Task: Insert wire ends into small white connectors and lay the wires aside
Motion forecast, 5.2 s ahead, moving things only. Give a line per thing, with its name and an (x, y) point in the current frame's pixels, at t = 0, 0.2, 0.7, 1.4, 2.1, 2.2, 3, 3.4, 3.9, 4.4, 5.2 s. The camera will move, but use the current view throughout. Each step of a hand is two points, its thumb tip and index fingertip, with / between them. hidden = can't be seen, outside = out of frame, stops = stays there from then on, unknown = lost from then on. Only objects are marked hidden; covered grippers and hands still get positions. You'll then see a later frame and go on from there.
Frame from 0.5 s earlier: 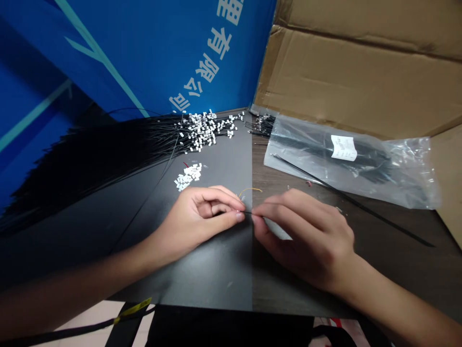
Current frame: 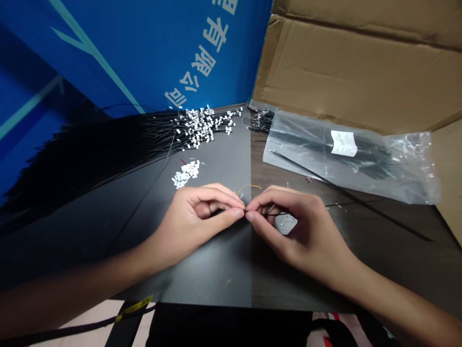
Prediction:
thin black wire: (278, 213) (287, 217) (289, 215) (289, 219) (289, 219) (289, 219) (291, 221) (290, 221) (289, 222) (289, 218) (296, 221)
small white connector: hidden hidden (239, 201) (242, 207) (244, 211) (244, 211) (245, 217) (246, 218) (246, 217) (246, 210) (233, 194)
left hand: (248, 215)/(249, 215) (244, 210)/(249, 207) (241, 199)/(243, 202) (244, 212)/(244, 207) (243, 214)/(251, 211) (242, 215)/(252, 212) (243, 217)/(253, 219) (242, 218)/(252, 220) (242, 218)/(251, 222) (242, 213)/(253, 210) (236, 193)/(234, 198)
right hand: (251, 217)/(248, 222) (248, 217)/(250, 223) (243, 221)/(255, 223) (241, 225)/(253, 230) (244, 233)/(254, 229) (244, 234)/(254, 231) (248, 235)/(257, 235) (248, 233)/(256, 234) (240, 234)/(254, 232) (242, 225)/(253, 227) (271, 179)/(266, 183)

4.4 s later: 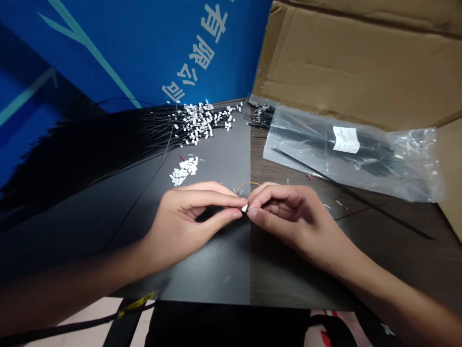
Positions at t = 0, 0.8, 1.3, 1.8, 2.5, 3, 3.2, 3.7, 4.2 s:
thin black wire: (289, 216) (296, 218) (212, 149) hidden hidden hidden hidden hidden hidden
small white connector: (245, 207) (231, 191) hidden hidden hidden hidden hidden hidden hidden
thin black wire: hidden hidden hidden hidden (361, 190) (375, 194) (361, 210) (307, 213) (287, 219)
left hand: (241, 211)/(252, 208) (234, 190)/(232, 194) unknown
right hand: (240, 223)/(251, 224) (271, 176)/(266, 180) (301, 159)/(291, 157) (307, 156)/(298, 155) (307, 150)/(295, 147) (296, 155)/(289, 161) (287, 173)/(282, 181) (263, 205)/(259, 213) (249, 213)/(239, 215)

